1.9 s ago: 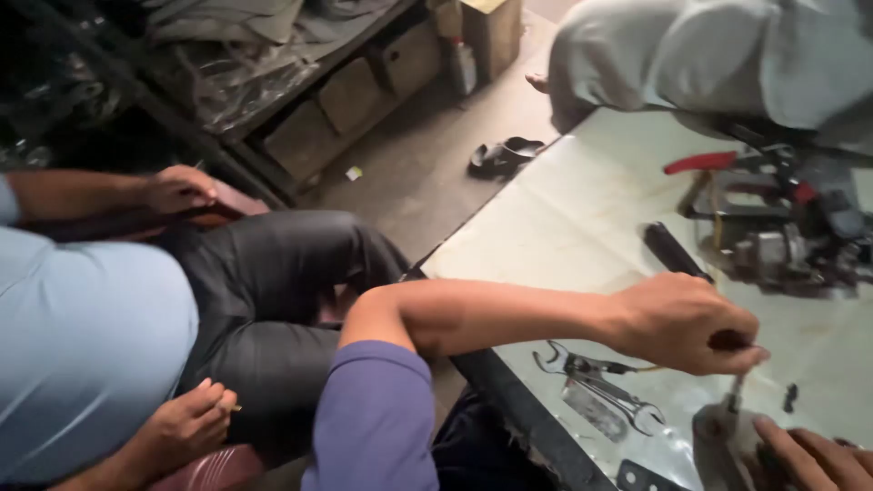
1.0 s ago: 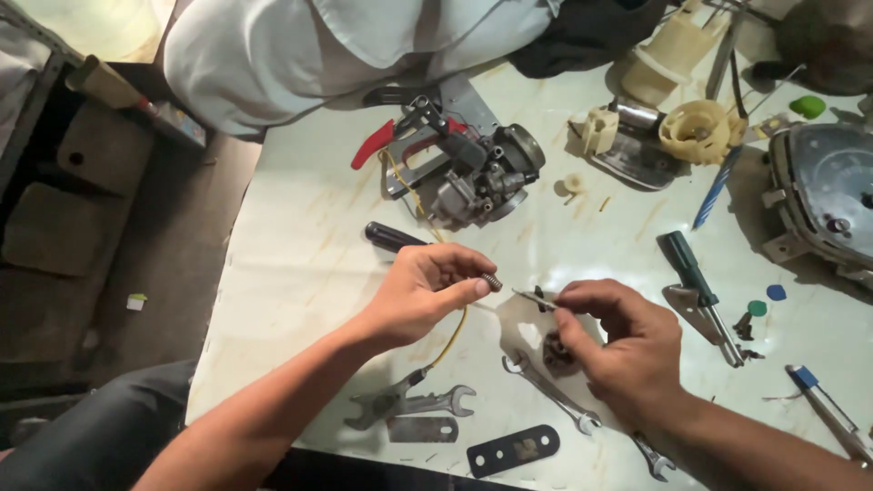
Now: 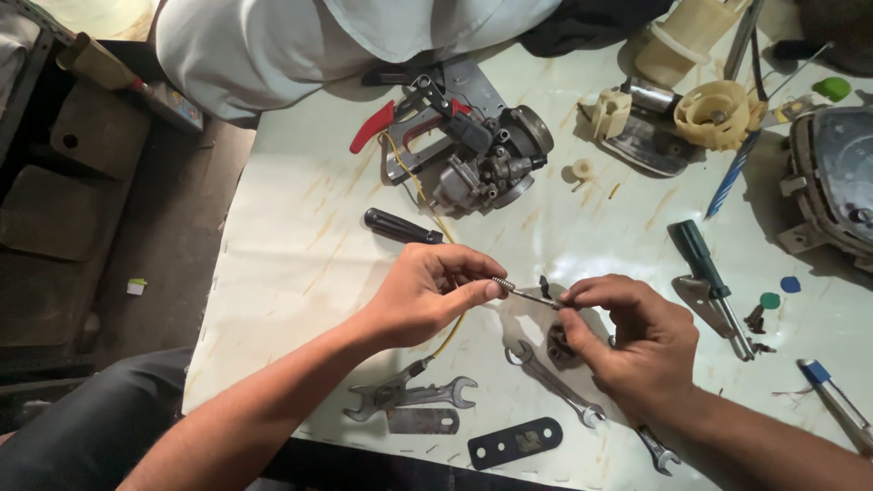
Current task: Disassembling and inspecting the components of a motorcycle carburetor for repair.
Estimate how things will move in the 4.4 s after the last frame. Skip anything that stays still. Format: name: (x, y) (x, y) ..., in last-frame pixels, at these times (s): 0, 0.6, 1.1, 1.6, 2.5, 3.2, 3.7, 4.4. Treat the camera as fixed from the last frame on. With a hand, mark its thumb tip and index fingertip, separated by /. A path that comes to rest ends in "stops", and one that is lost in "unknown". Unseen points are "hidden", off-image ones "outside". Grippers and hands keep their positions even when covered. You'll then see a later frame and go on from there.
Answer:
metal motorcycle carburetor: (494, 161) (494, 161) (494, 161) (494, 161) (494, 161) (496, 161) (587, 219) (593, 296)
needle screw with spring: (525, 293) (527, 302) (520, 331) (536, 333) (526, 306) (429, 201) (424, 229) (482, 293)
left hand: (495, 291)/(502, 279) (499, 309)/(504, 295) (511, 337)/(518, 319) (528, 341)/(542, 333) (512, 338)/(529, 303) (422, 221)/(434, 201) (421, 248)/(431, 229) (468, 307)/(472, 293)
right hand: (568, 319)/(577, 299) (568, 318)/(584, 300) (542, 358)/(554, 332) (525, 367)/(545, 316) (518, 380)/(538, 319) (483, 225)/(507, 100) (543, 273)/(620, 170) (602, 373)/(568, 237)

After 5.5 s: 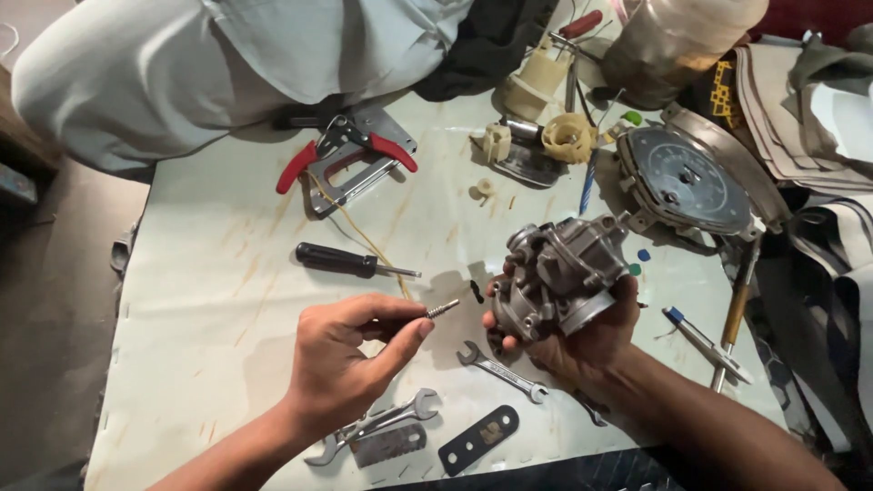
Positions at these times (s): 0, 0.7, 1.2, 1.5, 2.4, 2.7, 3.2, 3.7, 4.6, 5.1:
metal motorcycle carburetor: (562, 278) (567, 286) (571, 305) (603, 340) (501, 387) (464, 329) (476, 345) (473, 353) (483, 381) (491, 372)
needle screw with spring: (439, 311) (431, 314) (430, 340) (426, 344) hidden hidden hidden hidden hidden hidden
left hand: (425, 325)/(424, 316) (424, 327)/(422, 309) (419, 352)/(416, 339) (447, 369)/(434, 321) (495, 478)/(455, 308) (470, 401)/(414, 281) (468, 417)/(431, 313) (466, 419)/(428, 322) (479, 462)/(433, 320) (482, 443)/(458, 346)
right hand: (636, 276)/(509, 266) (634, 296)/(513, 265) (594, 375)/(537, 263) (552, 401)/(598, 267) (527, 339)/(546, 318) (596, 314)/(642, 274) (654, 277)/(671, 263) (554, 353)/(538, 330) (542, 400)/(541, 343) (536, 403)/(549, 389)

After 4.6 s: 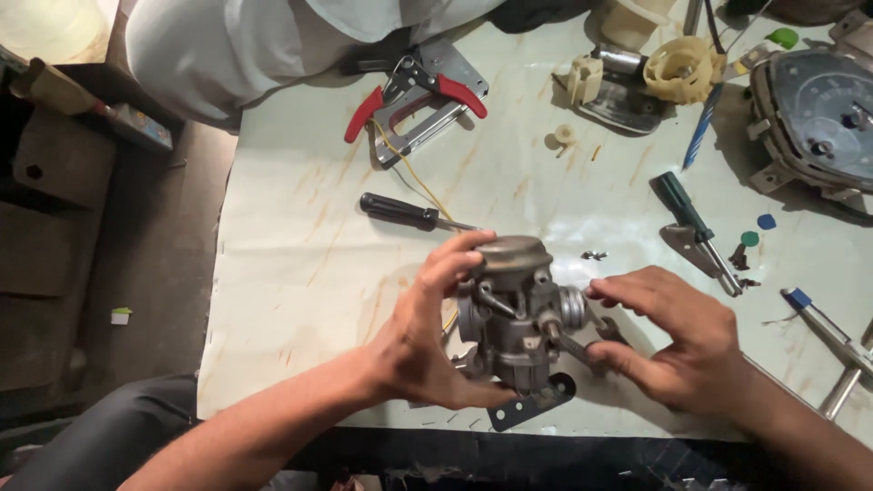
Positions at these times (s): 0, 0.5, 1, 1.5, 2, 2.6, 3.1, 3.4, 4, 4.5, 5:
metal motorcycle carburetor: (516, 314) (524, 310) (533, 319) (528, 318) (529, 310) (492, 288) (494, 287) (499, 290) (491, 300) (419, 197) (472, 294)
flat silver metal bracket: (682, 241) (682, 241) (682, 241) (682, 241) (682, 241) (682, 241) (688, 243) (683, 230) (636, 232) (624, 211) (632, 239)
left hand: (513, 391)/(473, 249) (520, 375)/(496, 278) (529, 376)/(508, 291) (524, 372)/(507, 296) (525, 362)/(507, 292) (521, 341)/(452, 240) (514, 348)/(452, 232) (504, 358)/(457, 231) (498, 370)/(460, 226) (433, 273)/(380, 138) (468, 372)/(423, 203)
right hand: (590, 344)/(597, 286) (581, 346)/(595, 334) (565, 353)/(588, 350) (563, 353)/(590, 354) (562, 349)/(583, 343) (863, 201)/outside (692, 275)/(688, 258) (683, 259)/(684, 244) (653, 256)/(647, 221) (646, 242)/(642, 209) (663, 251)/(653, 225)

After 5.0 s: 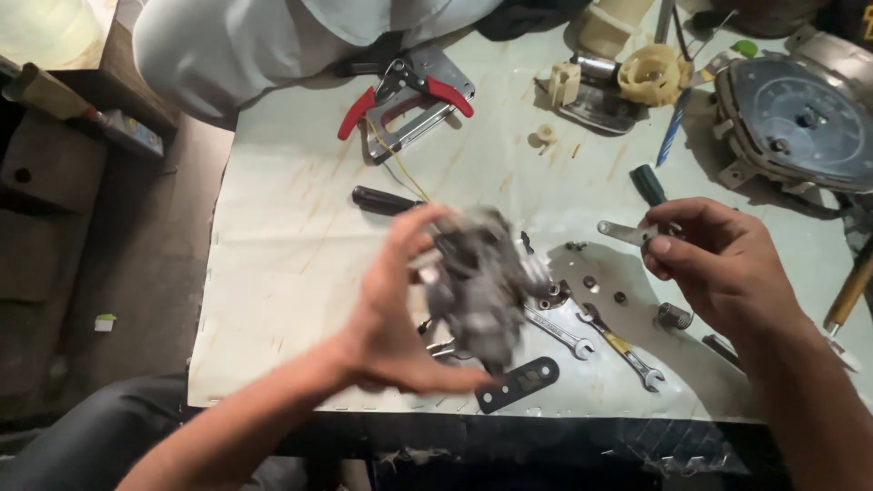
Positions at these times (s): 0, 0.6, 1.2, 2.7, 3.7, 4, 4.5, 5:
metal motorcycle carburetor: (480, 289) (534, 375) (538, 379) (535, 380) (497, 311) (497, 289) (514, 339) (518, 358)
flat silver metal bracket: (630, 235) (571, 338) (574, 345) (572, 347) (496, 252) (489, 235) (537, 292) (543, 308)
small metal screw: (580, 247) (580, 247) (580, 247) (580, 247) (580, 247) (580, 247) (599, 241) (619, 235)
left hand: (477, 366)/(431, 200) (518, 448)/(514, 309) (528, 447)/(521, 337) (525, 452)/(523, 340) (520, 388)/(459, 263) (516, 371)/(444, 237) (511, 411)/(479, 279) (502, 430)/(495, 297)
right hand: (660, 246)/(649, 222) (603, 356)/(579, 318) (596, 373)/(573, 329) (577, 377)/(572, 336) outside outside (584, 261)/(576, 228) (621, 240)/(619, 228)

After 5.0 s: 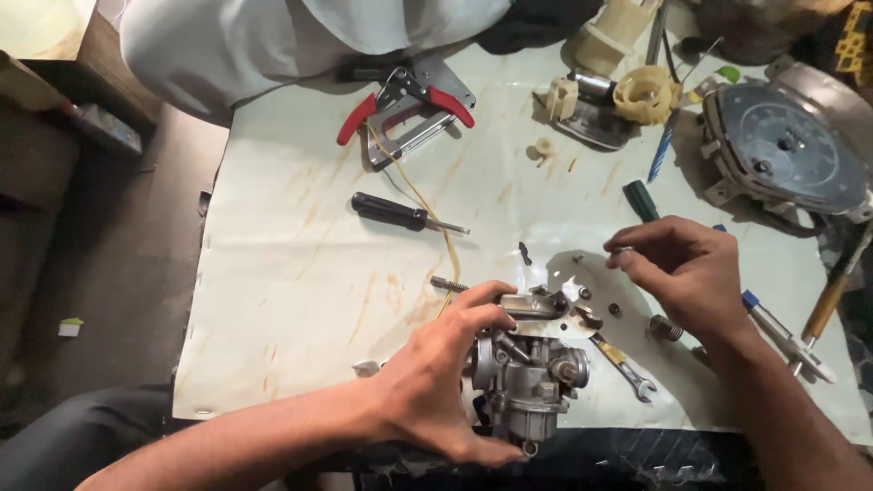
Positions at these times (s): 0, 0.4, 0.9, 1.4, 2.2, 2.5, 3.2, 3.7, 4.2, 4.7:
metal motorcycle carburetor: (528, 375) (521, 368) (515, 369) (516, 369) (510, 372) (510, 374) (517, 370) (528, 372) stops
flat silver metal bracket: (557, 325) (545, 318) (501, 304) hidden hidden hidden (511, 298) (568, 301) (622, 295) hidden
small metal screw: (621, 251) (586, 280) (521, 316) hidden hidden hidden hidden hidden hidden hidden
left hand: (510, 448)/(506, 313) (507, 446)/(500, 309) (511, 449)/(493, 305) (511, 446)/(493, 304) (508, 441)/(493, 297) (511, 441)/(489, 296) (511, 445)/(499, 299) (515, 446)/(506, 307) (519, 444)/(510, 294) (530, 443)/(513, 295)
right hand: (622, 257)/(620, 245) (614, 291)/(607, 271) (539, 322)/(528, 301) (522, 325)/(516, 299) (530, 339)/(507, 316) (515, 334)/(500, 303) (536, 311)/(515, 287) (613, 288)/(596, 266) (625, 308)/(622, 296) (619, 280)/(601, 260)

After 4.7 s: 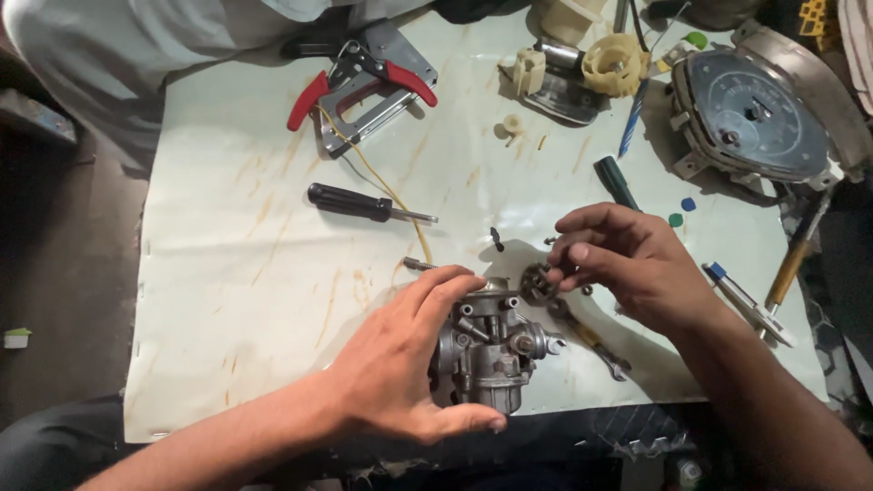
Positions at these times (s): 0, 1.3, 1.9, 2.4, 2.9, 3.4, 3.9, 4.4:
metal motorcycle carburetor: (488, 349) (485, 358) (484, 362) (486, 366) (486, 365) (493, 368) (492, 378) (495, 378)
flat silver metal bracket: hidden (480, 262) (480, 255) (512, 307) (497, 318) (502, 316) (503, 325) (509, 329)
left hand: (495, 428)/(471, 276) (487, 408)/(467, 282) (491, 406)/(461, 280) (476, 359)/(453, 279) (464, 343)/(465, 310) (464, 344)/(460, 313) (464, 354)/(472, 316) (470, 363)/(466, 329)
right hand: (582, 249)/(563, 229) (552, 255)/(543, 239) (521, 307)/(491, 279) (539, 306)/(529, 279) (523, 336)/(505, 291) (520, 338)/(507, 291) (520, 351)/(506, 304) (526, 357)/(520, 312)

